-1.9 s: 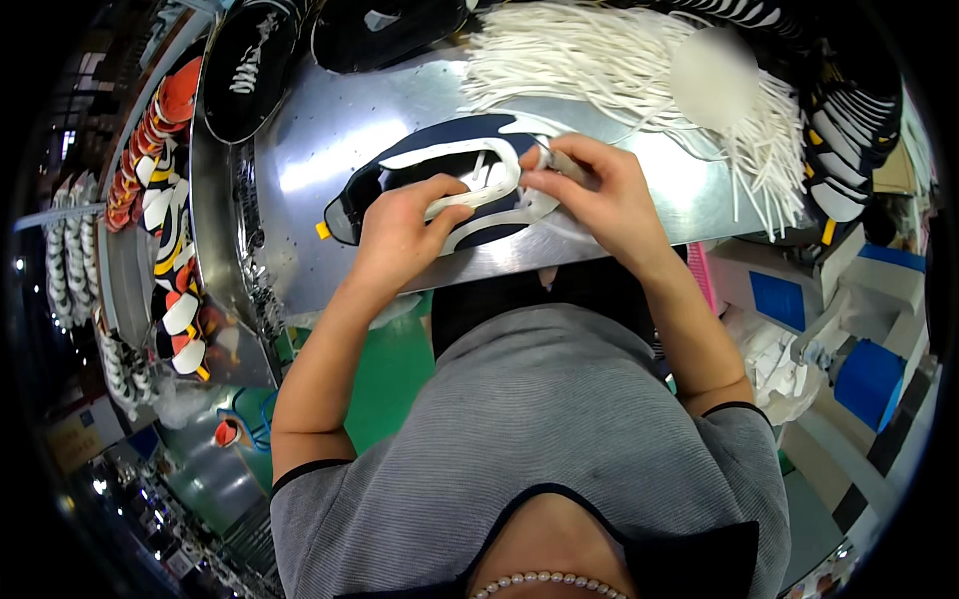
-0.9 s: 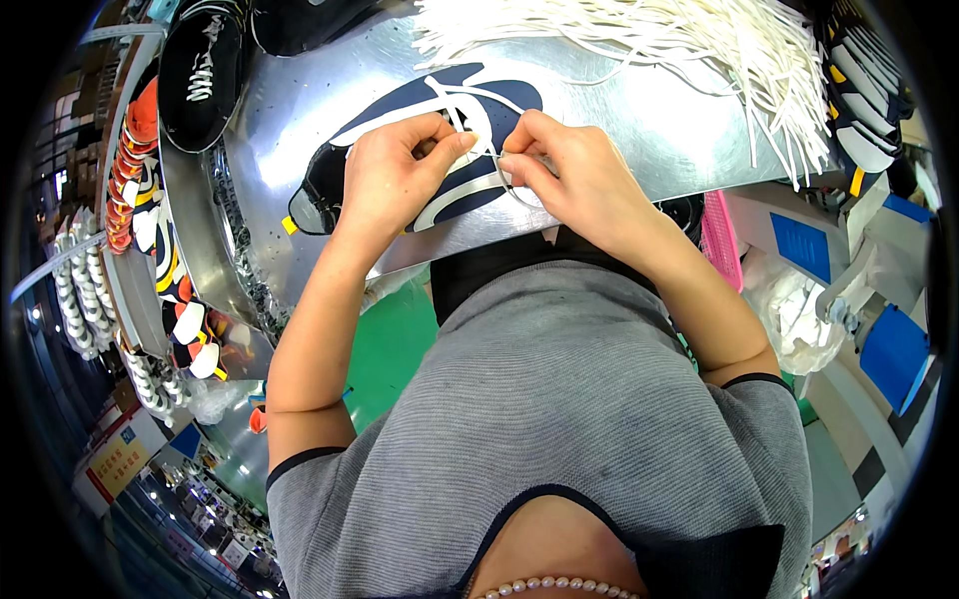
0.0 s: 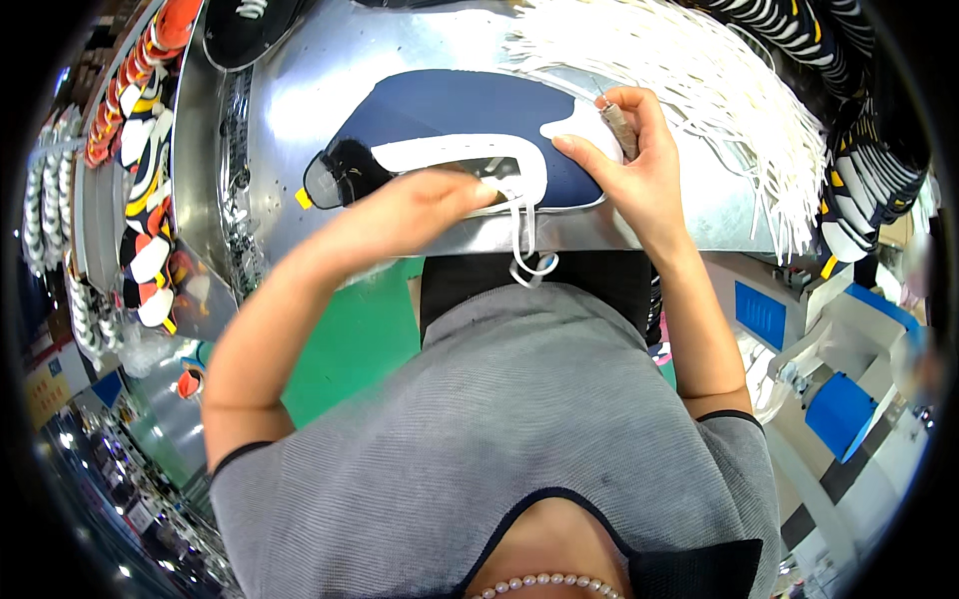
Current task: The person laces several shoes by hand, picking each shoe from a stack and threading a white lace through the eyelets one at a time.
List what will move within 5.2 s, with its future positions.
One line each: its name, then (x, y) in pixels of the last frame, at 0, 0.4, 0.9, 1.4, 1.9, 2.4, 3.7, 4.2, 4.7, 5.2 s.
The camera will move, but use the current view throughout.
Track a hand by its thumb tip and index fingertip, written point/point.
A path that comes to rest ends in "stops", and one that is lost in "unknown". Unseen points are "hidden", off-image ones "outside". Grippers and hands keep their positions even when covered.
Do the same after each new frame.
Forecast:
navy and white shoe upper: (457, 142) (459, 150) (493, 140) (508, 142) (495, 140) (501, 139) (491, 146) (511, 151) (506, 161) (497, 164)
white shoelace: (521, 225) (509, 195) (453, 142) (497, 141) (502, 145) (365, 118) (540, 197) (541, 196) (541, 199) (362, 126)
lacing awl with taped handle: (619, 126) (607, 132) (642, 145) (638, 134) (595, 151) (613, 134) (561, 140) (562, 125) (563, 110) (557, 144)
left hand: (491, 202)/(493, 201) (471, 177)/(472, 175) (336, 96)/(332, 93) (423, 138)/(419, 134) (448, 124)/(449, 124) (191, 138)/(194, 131) (528, 140)/(517, 130) (527, 152)/(526, 142) (527, 168)/(518, 142) (80, 218)/(77, 152)
right hand: (552, 149)/(589, 109) (553, 135)/(597, 110) (593, 157)/(602, 130) (606, 150)/(630, 123) (559, 150)/(570, 150) (590, 120)/(590, 127) (540, 150)/(560, 118) (558, 151)/(567, 145) (565, 117)/(564, 104) (563, 103)/(571, 87)

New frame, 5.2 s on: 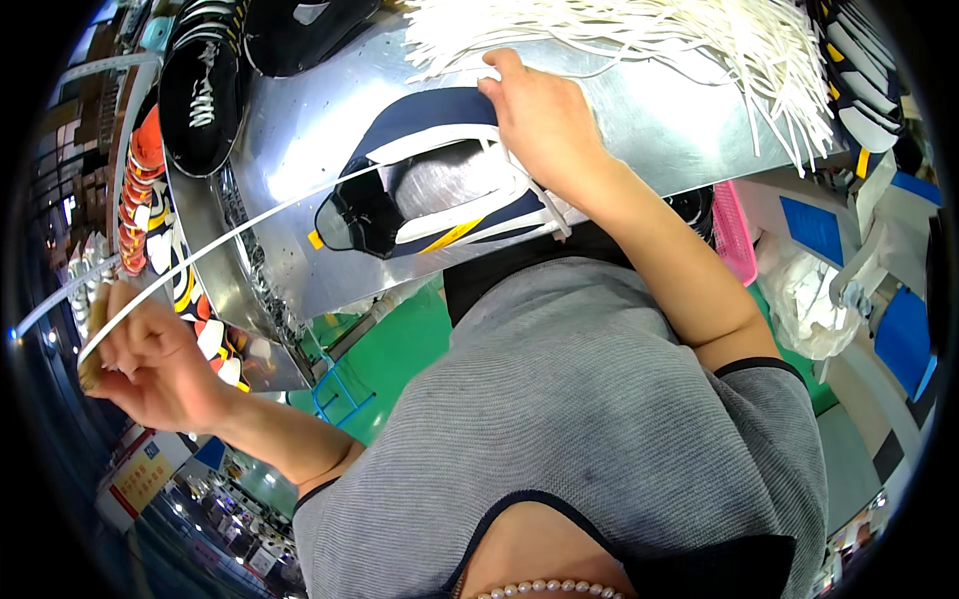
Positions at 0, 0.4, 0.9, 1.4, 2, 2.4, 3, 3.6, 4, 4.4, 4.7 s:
navy and white shoe upper: (447, 172) (439, 174) (445, 167) (444, 187) (452, 193) (443, 191) (447, 179) (450, 181) (447, 179) (459, 173) (439, 158)
white shoelace: (307, 195) (500, 162) (483, 156) (497, 189) (500, 189) (485, 199) (472, 209) (483, 209) (488, 186) (498, 173) (472, 153)
lacing awl with taped handle: (486, 134) (491, 164) (498, 203) (590, 167) (494, 116) (488, 147) (482, 162) (477, 177) (549, 138) (578, 195) (538, 200)
left hand: (126, 356)/(108, 317) (464, 204)/(445, 192) (470, 205)/(436, 189) (481, 226)/(457, 226) (484, 230)/(430, 178) (456, 181)/(425, 156) (457, 198)/(432, 164) (456, 198)/(434, 165) (443, 186)/(416, 149) (446, 218)/(406, 174) (465, 196)/(445, 181)
right hand: (484, 87)/(489, 66) (528, 136)/(523, 111) (510, 212)/(520, 199) (546, 182)/(557, 164) (455, 145)/(446, 129) (458, 165)/(461, 133) (469, 188)/(474, 161) (491, 185)/(503, 168) (542, 153)/(552, 134) (536, 200)/(561, 179) (529, 214)/(534, 200)

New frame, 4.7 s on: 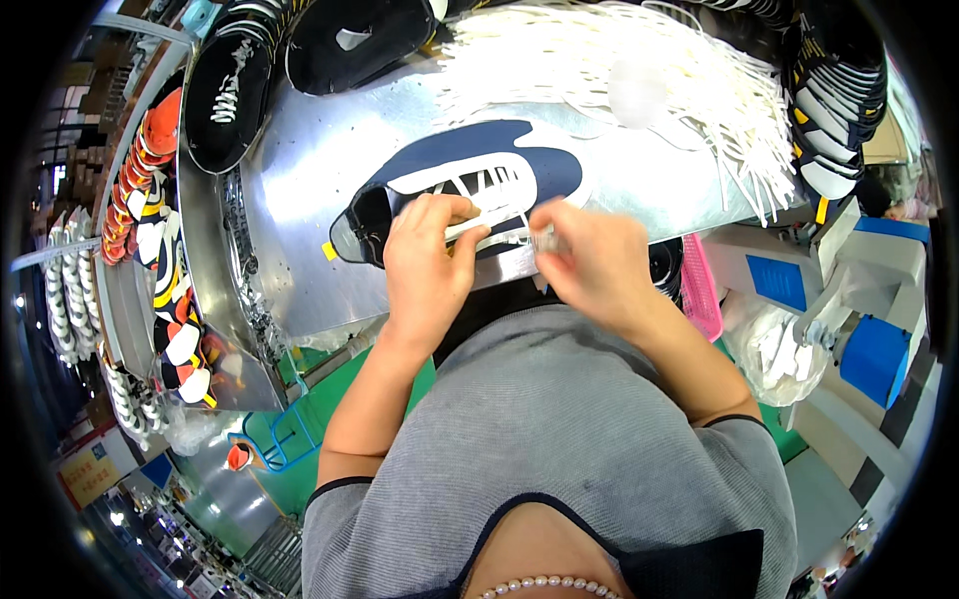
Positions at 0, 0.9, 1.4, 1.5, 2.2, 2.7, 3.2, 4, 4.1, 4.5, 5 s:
white shoelace: (491, 192) (491, 201) (521, 165) (524, 163) (522, 155) (518, 172) (498, 212) (504, 200) (502, 201) (510, 203) (510, 203)
lacing awl with taped handle: (544, 240) (551, 182) (554, 148) (555, 145) (557, 211) hidden hidden (537, 149) (523, 150) (526, 182) (517, 191)
left hand: (479, 230)/(465, 213) (452, 204)/(454, 178) (513, 214)/(495, 191) (517, 214)/(494, 193) (516, 206)/(488, 196) (517, 219)/(504, 210) (488, 237)/(491, 229) (488, 196)/(444, 157) (486, 191)/(447, 162) (495, 197)/(462, 169) (475, 201)/(464, 176)
right hand: (535, 252)/(541, 240) (495, 258)/(494, 243) (528, 157)/(532, 121) (529, 155)/(535, 117) (558, 215)/(564, 212) (524, 197)/(538, 192) (522, 209)/(506, 191) (505, 166)/(500, 162) (495, 170)/(491, 163) (529, 181)/(536, 181) (491, 200)/(491, 176)

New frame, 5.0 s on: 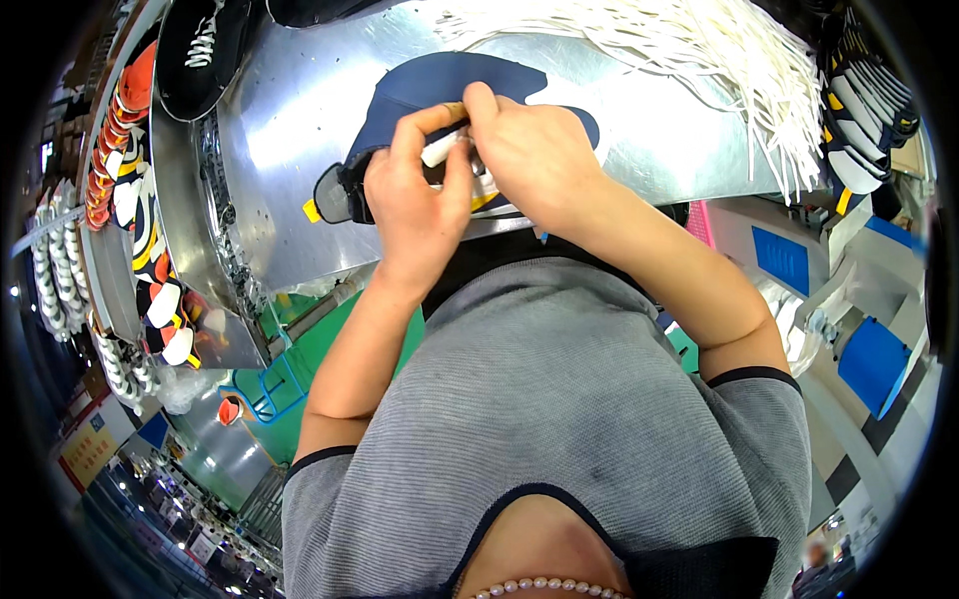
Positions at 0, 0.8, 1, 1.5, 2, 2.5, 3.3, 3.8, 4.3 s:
navy and white shoe upper: (454, 138) (468, 149) (477, 137) (467, 136) (462, 141) (471, 134) (472, 156) (459, 171) (180, 101)
white shoelace: (479, 177) (478, 153) (490, 154) (489, 136) (488, 126) (500, 121) (500, 121) (497, 120) (182, 101)
lacing awl with taped handle: (517, 134) (501, 150) (534, 225) (581, 192) (530, 155) (521, 178) (568, 70) hidden hidden
left hand: (468, 143)/(455, 115) (477, 150)/(450, 96) (470, 121)/(445, 81) (451, 187)/(429, 138) (474, 184)/(452, 159) (484, 168)/(454, 154) (466, 219)/(449, 190) (385, 229)/(400, 196) (237, 33)/(217, 41)
right hand: (486, 142)/(487, 116) (505, 148)/(495, 131) (498, 222)/(490, 219) (539, 199)/(539, 190) (482, 162)/(489, 163) (521, 186)/(537, 183) (560, 75)/(553, 67) (591, 61)/(586, 60) (535, 242)/(514, 215)

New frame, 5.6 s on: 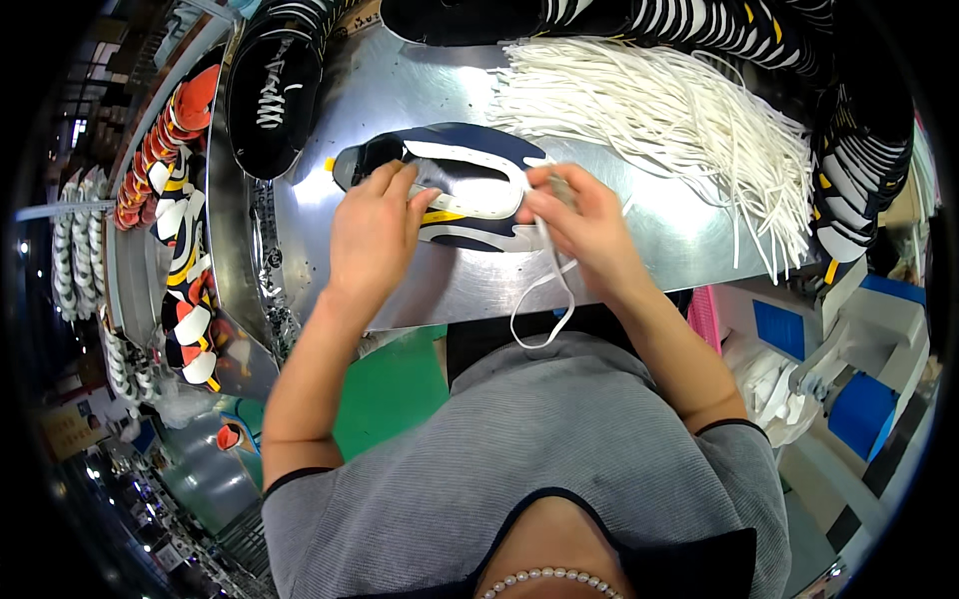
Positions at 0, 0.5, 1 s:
lacing awl with taped handle: (560, 190) (536, 193) (531, 223)
navy and white shoe upper: (447, 187) (455, 216) (457, 230)
white shoelace: (551, 285) (530, 262) (520, 265)
left hand: (426, 185)/(409, 160) (475, 181)/(510, 204) (488, 209)/(502, 209)
right hand: (532, 193)/(529, 185) (501, 198)/(519, 180) (534, 228)/(540, 215)

